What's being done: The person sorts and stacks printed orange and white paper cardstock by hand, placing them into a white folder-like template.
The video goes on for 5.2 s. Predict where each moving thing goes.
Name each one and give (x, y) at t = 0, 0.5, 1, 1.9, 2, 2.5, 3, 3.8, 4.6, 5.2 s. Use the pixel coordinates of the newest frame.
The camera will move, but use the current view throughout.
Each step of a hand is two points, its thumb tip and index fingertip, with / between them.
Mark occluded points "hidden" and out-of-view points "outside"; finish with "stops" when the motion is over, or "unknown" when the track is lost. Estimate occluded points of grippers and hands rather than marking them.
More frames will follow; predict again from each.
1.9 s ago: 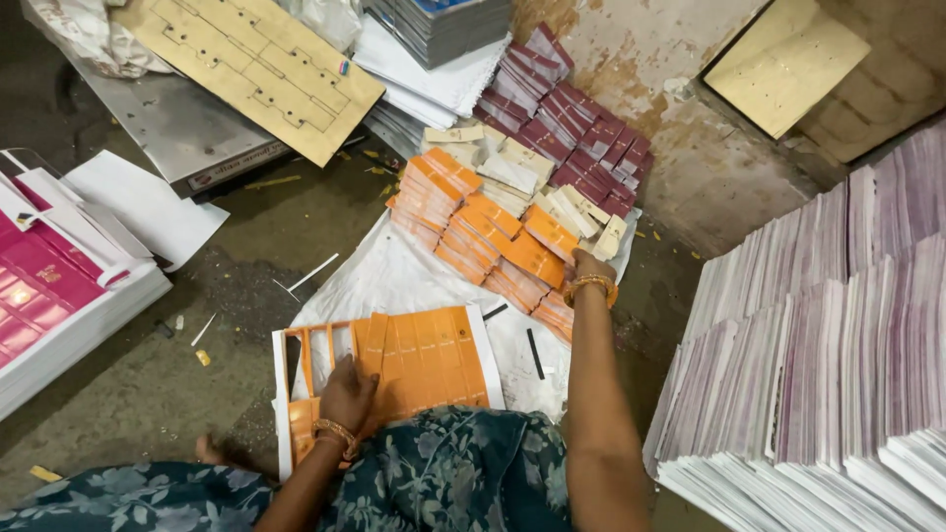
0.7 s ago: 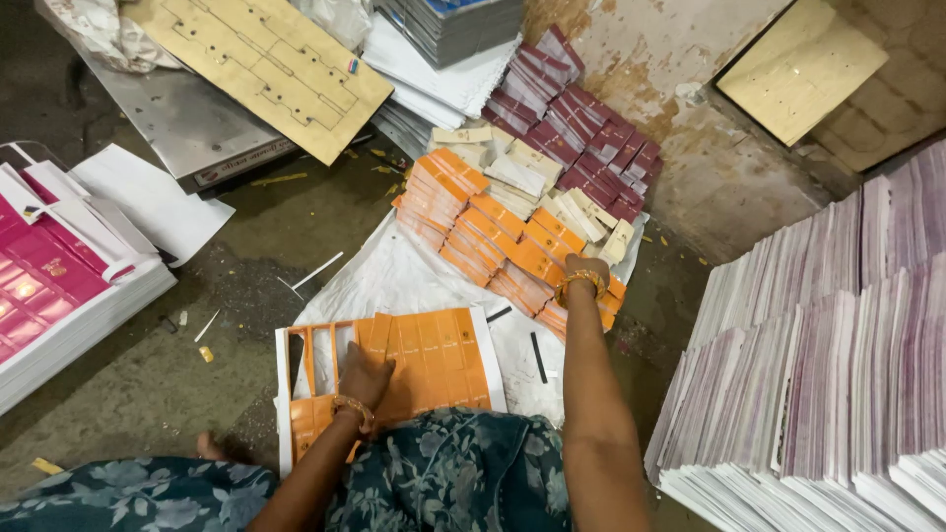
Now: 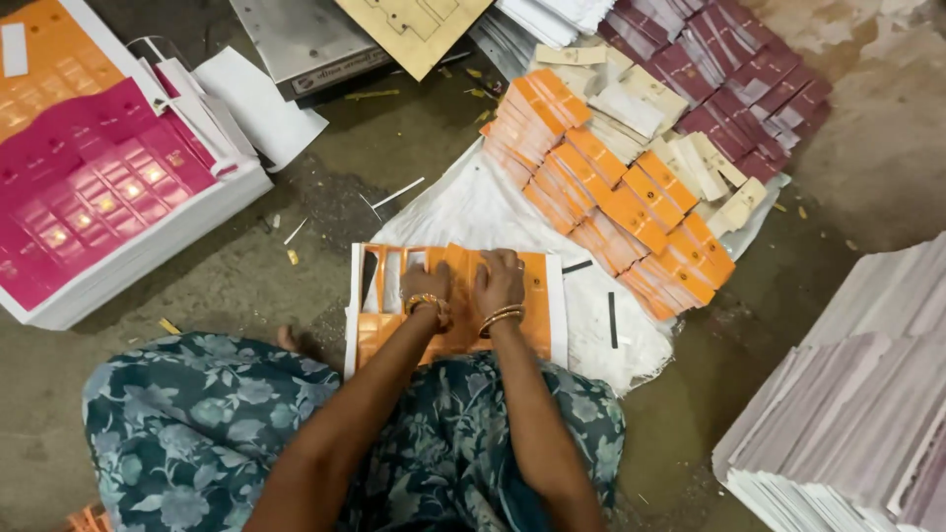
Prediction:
bundle of orange cards: (457, 275) (450, 276) (458, 284) (450, 287) (453, 287) (458, 289) (450, 296) (447, 290) (486, 271) (749, 288)
left hand: (442, 263)/(429, 275) (441, 258)/(432, 274) (435, 238)/(438, 274) (439, 242)/(434, 270) (448, 238)/(438, 268) (464, 249)/(437, 277) (452, 260)/(451, 287) (442, 244)/(440, 276) (440, 264)/(442, 268) (439, 294)/(410, 268)
right hand: (484, 263)/(488, 252) (456, 281)/(450, 259) (472, 270)/(469, 247) (462, 273)/(465, 252) (461, 279)/(467, 257) (466, 273)/(467, 264) (461, 268)/(466, 267) (448, 283)/(456, 268) (497, 275)/(500, 272) (757, 296)/(760, 305)

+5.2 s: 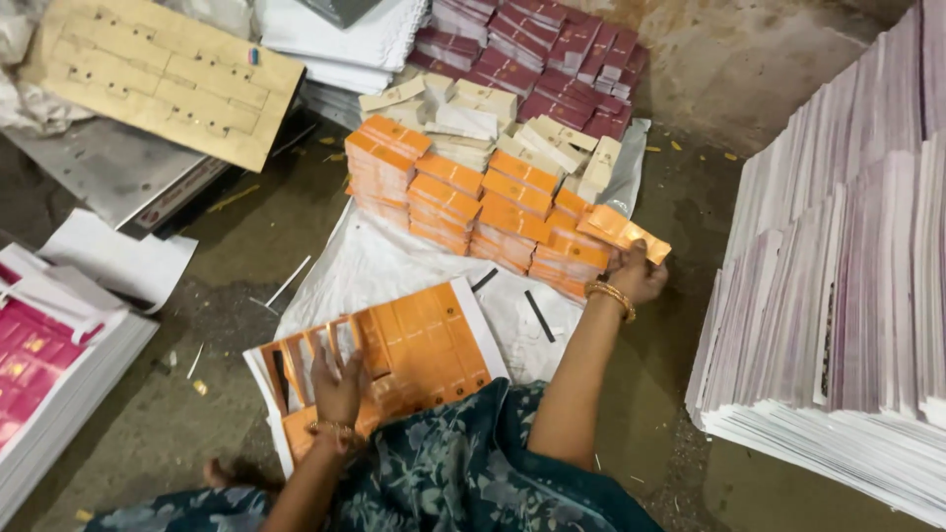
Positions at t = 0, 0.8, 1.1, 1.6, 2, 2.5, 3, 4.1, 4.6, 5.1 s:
bundle of orange cards: (624, 235) (599, 227) (588, 219) stops
bundle of orange cards: hidden hidden hidden hidden (369, 332) (377, 341) (376, 340) (371, 346) (375, 335) (499, 212)
left hand: (357, 354)/(324, 341) (384, 345)/(374, 345) (387, 343)/(366, 339) (379, 330)/(359, 332) (378, 324)/(355, 338) (358, 308)/(366, 340) (356, 304)/(352, 331) (348, 314)/(372, 322) (351, 317)/(372, 323) (357, 315)/(369, 325)
right hand: (637, 239)/(646, 245) (616, 229)/(644, 226) (602, 226)/(625, 222) (610, 225)/(645, 219) (409, 246)/(407, 232) (371, 296)/(390, 305) (370, 285)/(390, 306) (369, 348)/(396, 347) (356, 334)/(380, 320) (520, 218)/(527, 212)

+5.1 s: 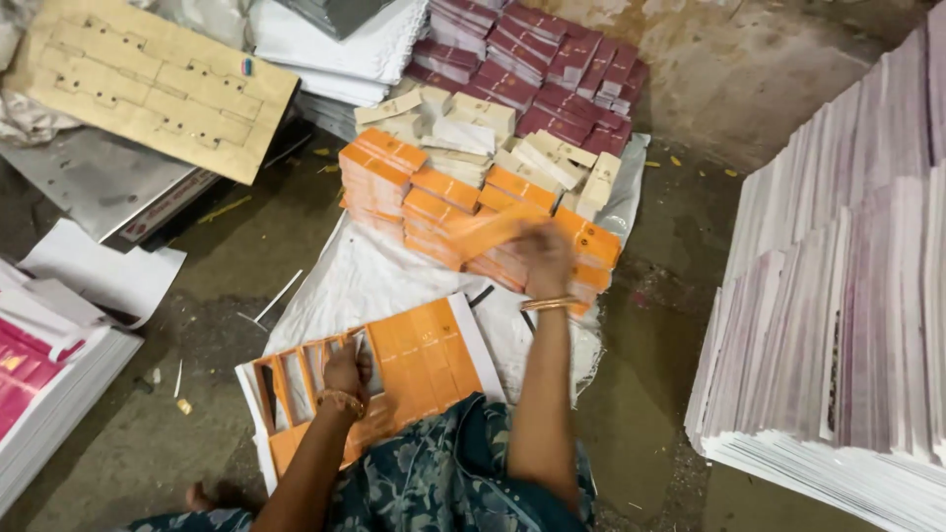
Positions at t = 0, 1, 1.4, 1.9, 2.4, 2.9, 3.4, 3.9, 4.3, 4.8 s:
bundle of orange cards: (492, 232) (601, 225) (587, 223) (579, 226) stops
left hand: (350, 335)/(362, 345) (389, 365)/(348, 346) (392, 367)/(352, 349) (396, 366)/(358, 349) (398, 370)/(359, 351) (399, 372)/(361, 352) (401, 374)/(362, 353) (403, 364)/(369, 350) (402, 330)/(381, 339) (383, 310)/(387, 337)
right hand: (514, 238)/(521, 232) (626, 223)/(643, 222) (599, 225)/(627, 225) (603, 228)/(627, 230) (573, 236)/(593, 216) (571, 234)/(589, 216) (572, 273)/(566, 267) (578, 253)/(576, 250) (463, 290)/(466, 283) (463, 286)/(474, 299)

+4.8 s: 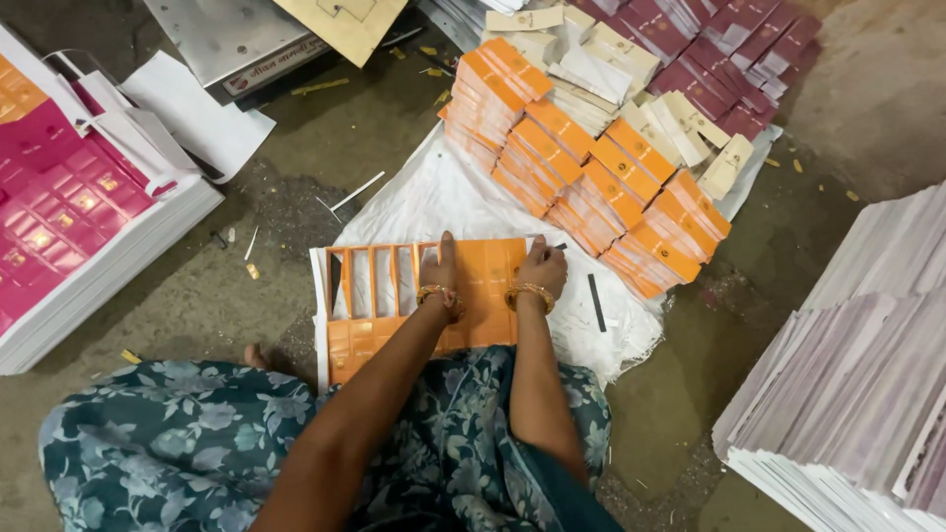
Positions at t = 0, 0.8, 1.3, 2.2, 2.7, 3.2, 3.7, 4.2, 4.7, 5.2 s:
bundle of orange cards: (455, 270) (447, 282) (441, 270) (688, 257) (671, 248) stops
bundle of orange cards: hidden hidden hidden hidden hidden hidden hidden (462, 267) (469, 273) (463, 288)
left hand: (449, 236)/(441, 263) (419, 236)/(451, 264) (418, 251)/(447, 257) (451, 261)/(426, 246) (480, 286)/(452, 265) (481, 282)/(458, 267) (477, 280)/(459, 269) (473, 267)/(449, 270) (458, 234)/(468, 273) (440, 238)/(462, 273)
right hand: (537, 236)/(541, 252) (519, 224)/(536, 231) (442, 254)/(464, 240) (714, 267)/(728, 269) (690, 247)/(720, 257) (651, 264)/(736, 269) (664, 272)/(727, 272) (589, 231)/(590, 230) (525, 224)/(537, 242) (536, 221)/(527, 250)

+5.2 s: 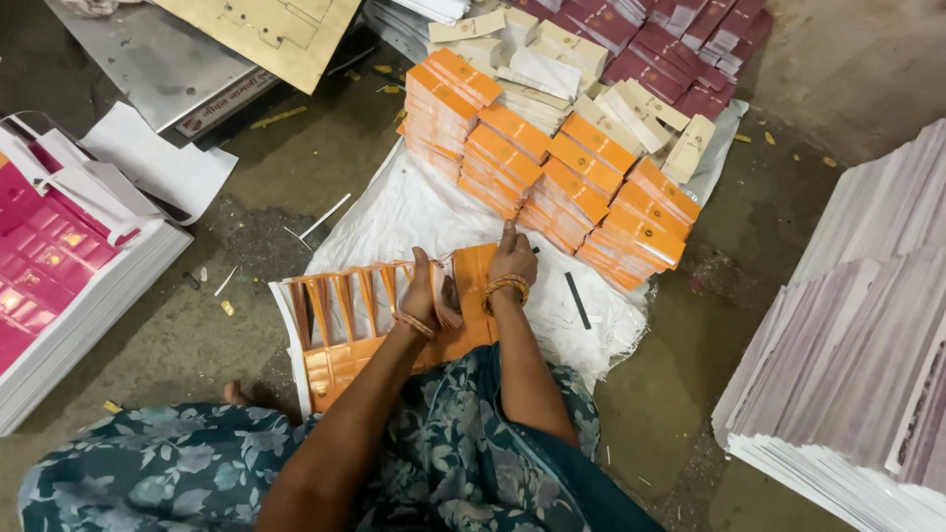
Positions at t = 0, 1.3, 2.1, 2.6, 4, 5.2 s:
bundle of orange cards: (443, 294) (689, 238) (655, 207) stops
bundle of orange cards: (469, 281) (469, 281) (469, 281) (473, 272) (458, 274) (580, 170)
left hand: (415, 247)/(441, 280) (457, 271)/(426, 261) (477, 275)/(458, 276) (462, 247)/(463, 275) (435, 249)/(469, 260) (485, 291)/(470, 273)
right hand: (509, 221)/(505, 250) (722, 240)/(724, 250) (698, 204)/(723, 219) (514, 230)/(522, 236) (450, 257)/(470, 263) (612, 194)/(620, 197)

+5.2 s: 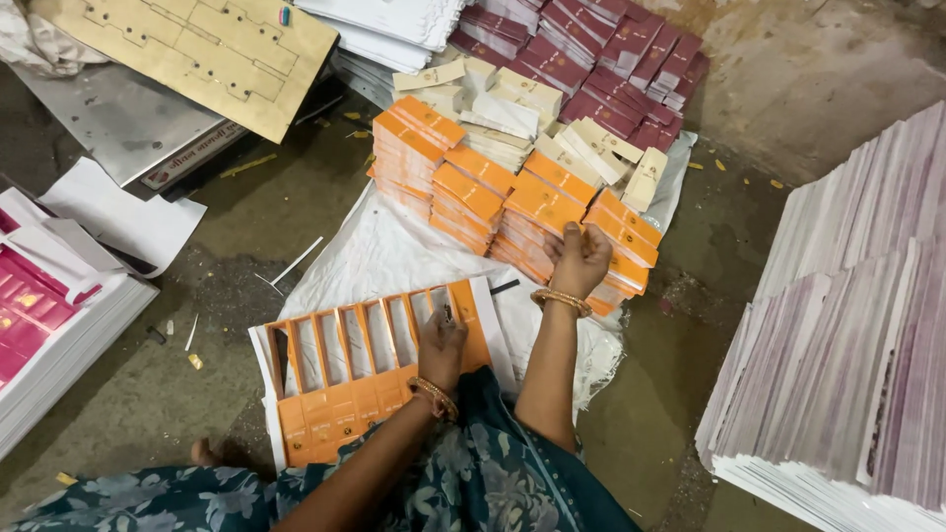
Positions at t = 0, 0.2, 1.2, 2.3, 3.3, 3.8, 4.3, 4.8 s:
bundle of orange cards: (466, 309) (466, 309) (464, 299) (462, 317) (464, 315) (476, 305) (459, 305) (454, 293)
left hand: (461, 327)/(446, 309) (471, 321)/(460, 312) (452, 276)/(465, 300) (442, 285)/(462, 288) (483, 410)/(503, 381) (478, 405)/(504, 388) (480, 402)/(500, 381) (414, 309)/(418, 294)
right hand: (575, 226)/(584, 228) (570, 225)/(587, 225) (481, 258)/(481, 281) (453, 324)/(475, 318) (459, 311)/(465, 305) (477, 290)/(473, 294) (482, 286)/(476, 280) (482, 277)/(463, 264)

